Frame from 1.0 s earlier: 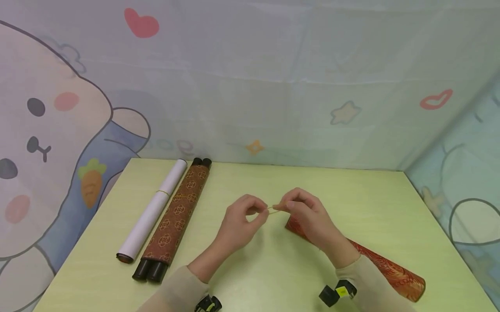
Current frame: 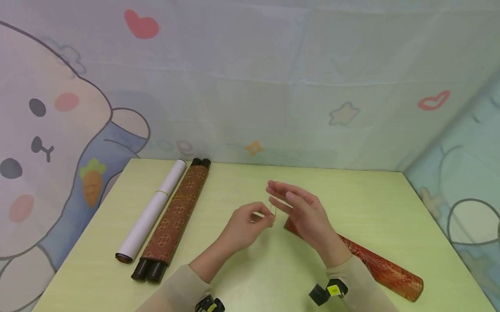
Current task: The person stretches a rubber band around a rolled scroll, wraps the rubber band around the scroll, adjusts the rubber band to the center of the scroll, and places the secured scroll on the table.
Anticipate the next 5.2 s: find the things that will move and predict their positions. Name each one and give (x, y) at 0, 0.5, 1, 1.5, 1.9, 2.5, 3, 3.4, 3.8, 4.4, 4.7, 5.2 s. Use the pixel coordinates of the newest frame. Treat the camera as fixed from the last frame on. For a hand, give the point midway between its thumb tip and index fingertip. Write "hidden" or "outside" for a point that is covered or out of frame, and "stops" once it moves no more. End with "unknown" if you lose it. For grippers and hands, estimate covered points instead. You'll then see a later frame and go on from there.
thin yellow rubber band: (275, 211) (277, 211) (275, 204) (278, 201) (272, 198) (270, 197) (263, 198) (259, 198) (252, 197) (244, 198) (243, 200) (241, 202)
left hand: (271, 215) (272, 215) (263, 201) (265, 193) (267, 191) (269, 189) (269, 189) (267, 191) (263, 191) (255, 193) (254, 195) (253, 197)
right hand: (276, 187) (278, 189) (287, 197) (280, 202) (273, 209) (273, 203) (282, 202) (285, 198) (289, 196) (303, 208) (317, 224) (331, 239)

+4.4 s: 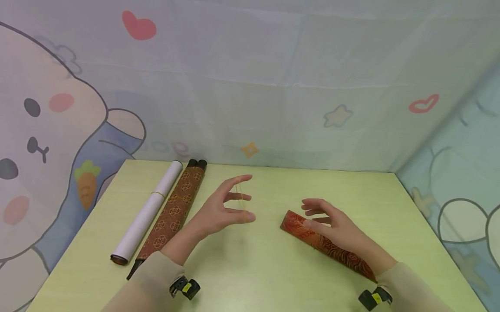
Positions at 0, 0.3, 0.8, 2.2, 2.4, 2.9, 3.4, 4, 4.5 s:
red and gold patterned scroll: (341, 256) (341, 256) (341, 256) (334, 237) (335, 237) (331, 235) (325, 226) (289, 205) hidden
thin yellow rubber band: (241, 198) (240, 200) (238, 202) (232, 207) (231, 207) (231, 210) (234, 209) (231, 201) hidden
left hand: (251, 193) (250, 195) (249, 197) (244, 206) (244, 206) (243, 209) (247, 207) (244, 198) unknown
right hand: (298, 208) (312, 224) (326, 239) (338, 247) (338, 247) (337, 244) (333, 233) (314, 220) unknown

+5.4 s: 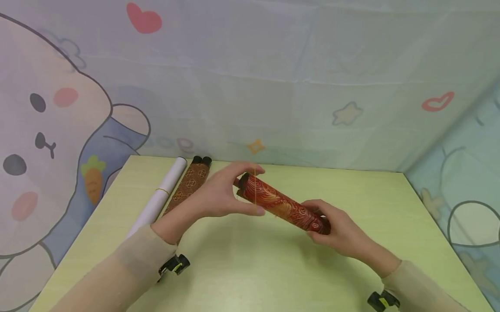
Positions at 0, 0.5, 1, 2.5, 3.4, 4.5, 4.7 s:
red and gold patterned scroll: (291, 211) (288, 210) (288, 206) (283, 204) (283, 208) (275, 217) hidden
thin yellow rubber band: (255, 191) (257, 196) (256, 186) (265, 168) (259, 157) (247, 145) hidden
left hand: (262, 189) (261, 195) (264, 180) (258, 158) (261, 161) (253, 146) unknown
right hand: (299, 215) (295, 213) (287, 211) (278, 207) (275, 208) (267, 218) unknown

